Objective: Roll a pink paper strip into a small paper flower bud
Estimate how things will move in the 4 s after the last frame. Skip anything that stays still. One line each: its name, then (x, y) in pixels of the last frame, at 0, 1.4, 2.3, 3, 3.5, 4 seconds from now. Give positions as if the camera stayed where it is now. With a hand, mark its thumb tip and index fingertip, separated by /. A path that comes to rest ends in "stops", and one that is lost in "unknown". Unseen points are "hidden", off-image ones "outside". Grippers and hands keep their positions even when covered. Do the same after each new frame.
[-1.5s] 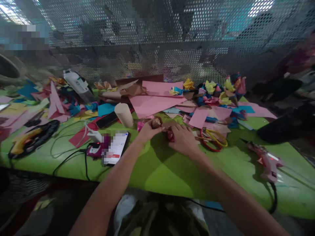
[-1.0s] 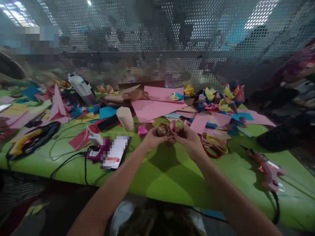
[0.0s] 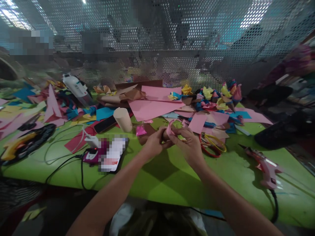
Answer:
rolled brown paper bud: (165, 135) hidden hidden (162, 141) (163, 137) (163, 136)
right hand: (170, 134)/(170, 138) (169, 142)/(164, 145) (168, 140)/(168, 143) (170, 141)/(167, 144) (170, 141)/(167, 140) (174, 139)/(171, 136)

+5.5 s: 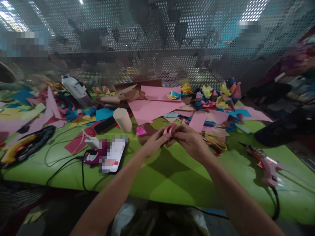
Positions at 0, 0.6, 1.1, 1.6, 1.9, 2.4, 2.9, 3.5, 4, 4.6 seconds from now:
pink paper strip: (170, 130) (169, 130) (171, 131) (168, 130) (171, 131) (172, 131) (170, 130) (171, 132) (172, 137) (166, 131)
left hand: (171, 134)/(173, 128) (172, 134)/(172, 131) (173, 133)/(174, 132) (171, 134)/(172, 129) (172, 135)/(174, 130) (173, 134)/(175, 132) (171, 132)/(172, 130) (172, 138)/(170, 130) (176, 143)/(172, 134) (173, 135)/(172, 128)
right hand: (173, 137)/(168, 142) (169, 138)/(168, 144) (173, 140)/(167, 144) (171, 138)/(171, 137) (173, 136)/(170, 139) (173, 137)/(169, 141) (172, 138)/(172, 128) (172, 137)/(170, 128) (175, 137)/(170, 135) (173, 137)/(169, 137)

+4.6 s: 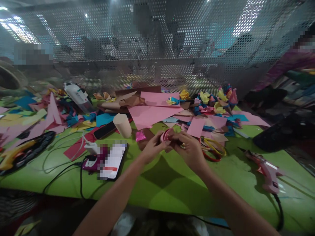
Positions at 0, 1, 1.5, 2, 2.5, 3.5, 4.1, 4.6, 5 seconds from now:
pink paper strip: (166, 136) (169, 143) (170, 145) (168, 137) (166, 135) (168, 136) (166, 133) (169, 135) (169, 136)
left hand: (172, 141)/(171, 133) (173, 148)/(172, 142) (174, 150)/(175, 142) (172, 142)/(173, 133) (170, 138)/(171, 132) (168, 138)/(171, 135) (167, 136)/(169, 133) unknown
right hand: (172, 143)/(168, 142) (173, 148)/(168, 138) (174, 147)/(167, 144) (174, 140)/(173, 130) (170, 145)/(168, 148) (172, 142)/(170, 143) (170, 144)/(167, 144) (170, 144)/(167, 148) (171, 144)/(167, 149)

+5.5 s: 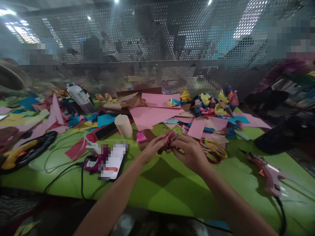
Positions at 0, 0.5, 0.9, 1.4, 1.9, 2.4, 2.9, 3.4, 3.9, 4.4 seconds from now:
rolled brown paper bud: (165, 149) (165, 149) (166, 149) (165, 148) (166, 147) (167, 148) (169, 147) (170, 148) (171, 145) (168, 147)
right hand: (172, 146)/(169, 151) (172, 147)/(169, 151) (172, 147)/(169, 151) (170, 146)/(169, 149) (171, 144)/(171, 147) (171, 145)/(168, 150) (172, 141)/(172, 135) (176, 139)/(172, 139) (174, 140)/(174, 136) (170, 145)/(167, 148)

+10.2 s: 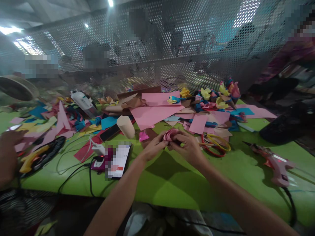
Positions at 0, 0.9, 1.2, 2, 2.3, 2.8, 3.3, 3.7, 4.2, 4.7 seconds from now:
left hand: (170, 142)/(173, 132) (169, 141)/(170, 133) (169, 138)/(170, 136) (170, 138)/(173, 130) (169, 140)/(174, 129) (170, 140)/(174, 129) (167, 137)/(172, 130) (165, 137)/(169, 131) (167, 140)/(172, 131) (168, 140)/(173, 131)

